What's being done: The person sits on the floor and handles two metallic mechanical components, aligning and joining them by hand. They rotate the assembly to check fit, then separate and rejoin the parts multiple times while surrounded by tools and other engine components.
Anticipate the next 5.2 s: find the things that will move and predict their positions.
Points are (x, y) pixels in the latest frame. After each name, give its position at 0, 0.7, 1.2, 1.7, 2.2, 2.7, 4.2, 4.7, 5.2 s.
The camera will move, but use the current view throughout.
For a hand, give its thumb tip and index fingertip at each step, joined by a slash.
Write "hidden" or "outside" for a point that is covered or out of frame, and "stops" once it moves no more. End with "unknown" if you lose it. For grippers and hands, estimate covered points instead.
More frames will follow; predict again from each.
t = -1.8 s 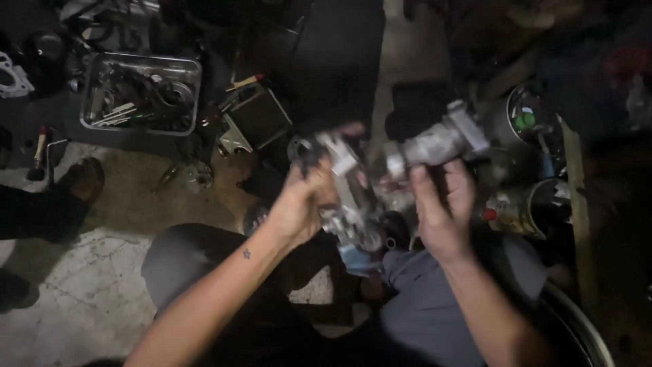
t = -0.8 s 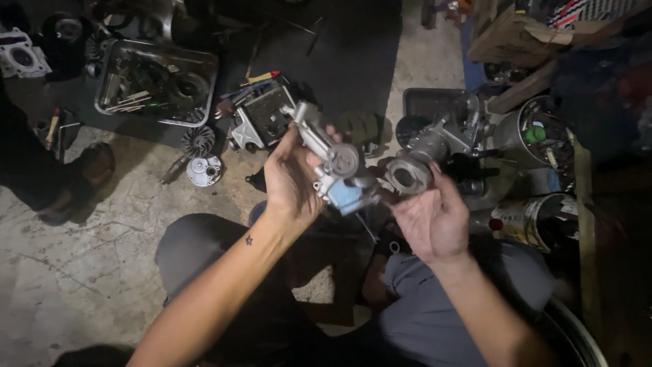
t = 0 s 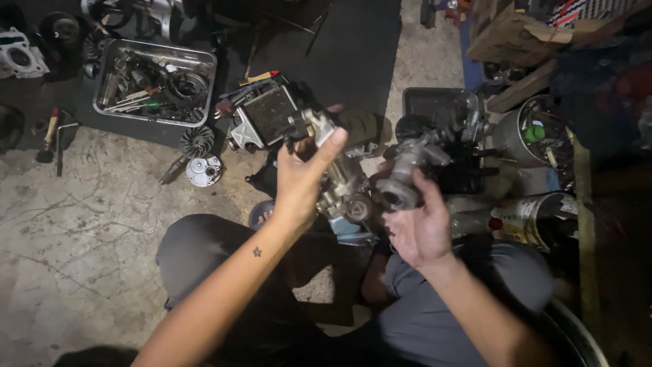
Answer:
metal throttle body with blue bracket: (339, 178) (344, 209) (351, 209) (354, 211) (354, 208) (357, 199) (361, 205) (358, 203) (347, 211)
flanged metal intake manifold: (410, 170) (499, 163) (461, 157) (459, 157) (457, 159) (455, 173) (442, 200) (435, 194) (417, 208)
left hand: (353, 130)/(336, 120) (322, 191)/(378, 155) (365, 223)/(391, 169) (378, 220)/(385, 170) (385, 223)/(391, 170) (390, 224)/(389, 164) (393, 228)/(387, 168) (392, 228)/(384, 165) (379, 249)/(380, 179)
right hand: (422, 166)/(391, 160) (497, 192)/(487, 153) (488, 176)/(444, 172) (487, 176)/(436, 158) (474, 181)/(426, 160) (436, 194)/(443, 164) (409, 222)/(418, 175) (404, 219)/(410, 175) (366, 220)/(406, 183)

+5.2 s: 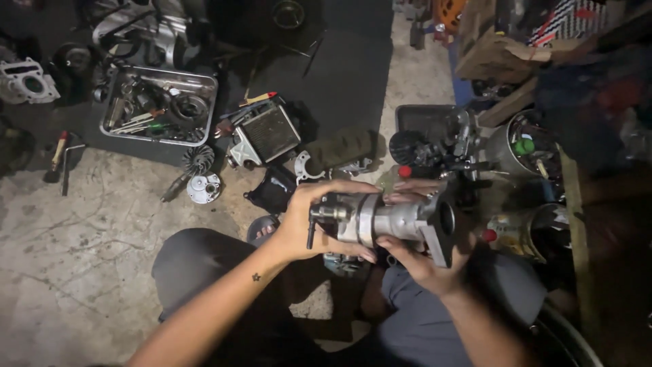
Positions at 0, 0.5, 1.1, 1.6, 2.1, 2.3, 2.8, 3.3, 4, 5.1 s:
metal throttle body with blue bracket: (341, 226) (353, 225) (345, 197) (350, 197) (349, 197) (351, 195) (355, 195) (355, 199) (312, 203) (344, 240)
flanged metal intake manifold: (410, 221) (404, 181) (396, 167) (397, 166) (394, 164) (391, 165) (384, 170) (384, 175) (335, 114) (413, 188)
left hand: (373, 264)/(372, 194) (379, 222)/(370, 189) (371, 210)/(352, 164) (372, 209)/(351, 167) (372, 210)/(347, 171) (369, 211)/(340, 172) (350, 223)/(333, 172) (360, 223)/(335, 173) (324, 143)/(326, 150) (375, 233)/(371, 200)
right hand: (360, 234)/(398, 197) (390, 195)/(396, 197) (395, 191)/(408, 195) (385, 182)/(392, 174) (382, 182)/(393, 180) (378, 182)/(392, 181) (372, 185)/(375, 183) (375, 188)/(373, 184) (398, 183)/(386, 173) (403, 213)/(444, 158)

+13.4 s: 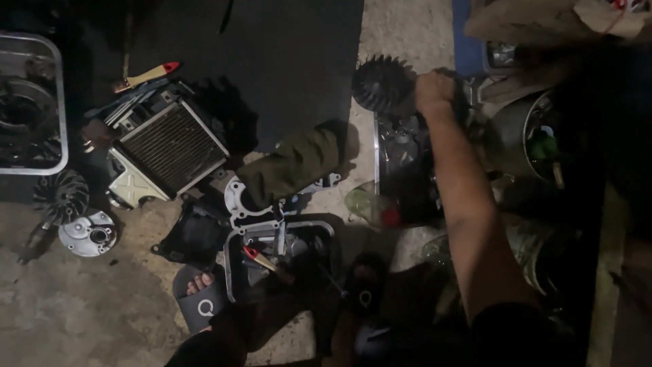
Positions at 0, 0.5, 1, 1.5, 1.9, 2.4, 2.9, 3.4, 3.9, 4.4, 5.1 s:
flanged metal intake manifold: hidden hidden (107, 348) outside outside outside outside outside outside outside outside
right hand: (429, 90)/(428, 91) (430, 81)/(431, 86) (434, 186)/(444, 177) outside outside outside outside outside outside outside outside

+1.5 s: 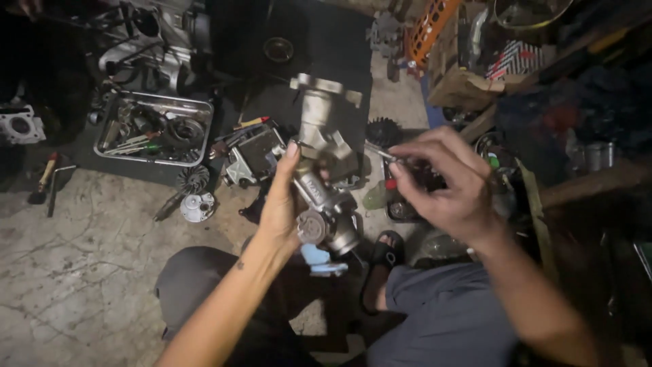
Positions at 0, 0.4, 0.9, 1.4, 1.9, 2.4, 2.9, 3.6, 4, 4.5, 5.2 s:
metal throttle body with blue bracket: (324, 212) (325, 237) (334, 252) (325, 247) (328, 256) (330, 249) (329, 233) (333, 230) (328, 239) (331, 232) (333, 226)
flanged metal intake manifold: (320, 117) (329, 145) (348, 166) (332, 162) (348, 176) (353, 177) (361, 175) (364, 168) (359, 183) (360, 174) (352, 161)
long steel bolt: (382, 153) (361, 176) (363, 178) (364, 179) (388, 184) (412, 188) (366, 208) (377, 189) (366, 209) (363, 199) (387, 164)
left hand: (288, 143)/(319, 158) (293, 163)/(326, 185) (308, 191)/(336, 204) (295, 185)/(328, 197) (309, 204)/(341, 202) (319, 221)/(345, 203) (345, 222)/(337, 180) (350, 215)/(340, 178) (340, 226)/(342, 183) (347, 219)/(336, 172) (343, 205)/(335, 174)
right hand: (392, 162)/(393, 150) (376, 182)/(372, 175) (365, 182)/(364, 177) (372, 187)/(368, 175) (374, 207)/(365, 186) (422, 187)/(430, 174) (376, 208)/(385, 194) (389, 188)/(396, 176) (382, 206)/(389, 194) (378, 199)/(384, 183) (398, 166)/(387, 157)

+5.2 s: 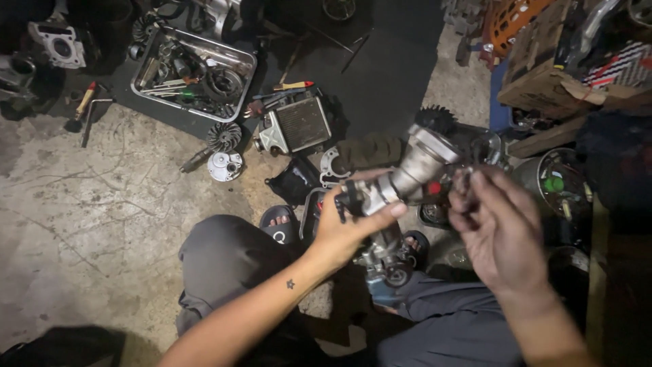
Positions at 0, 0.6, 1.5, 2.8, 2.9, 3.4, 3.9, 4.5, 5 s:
metal throttle body with blue bracket: (379, 236) (375, 244) (368, 270) (351, 280) (352, 280) (356, 269) stops
flanged metal intake manifold: (418, 166) (408, 162) (485, 179) (466, 231) (464, 230) (450, 237) (433, 239) (432, 239) (425, 244)
left hand: (398, 216)/(392, 176) (379, 202)/(389, 206) (353, 198)/(415, 215) (331, 289)/(391, 246) (331, 287)/(390, 244) (360, 274)/(398, 225) (364, 266)/(393, 233) (366, 269)/(405, 219) (366, 272)/(401, 228)
right hand: (474, 186)/(464, 172) (518, 169)/(495, 166) (515, 176)/(486, 129) (505, 241)/(499, 228) (502, 243)/(504, 198) (480, 257)/(506, 211) (456, 264)/(469, 248) (455, 267)/(464, 242) (447, 276)/(452, 241)

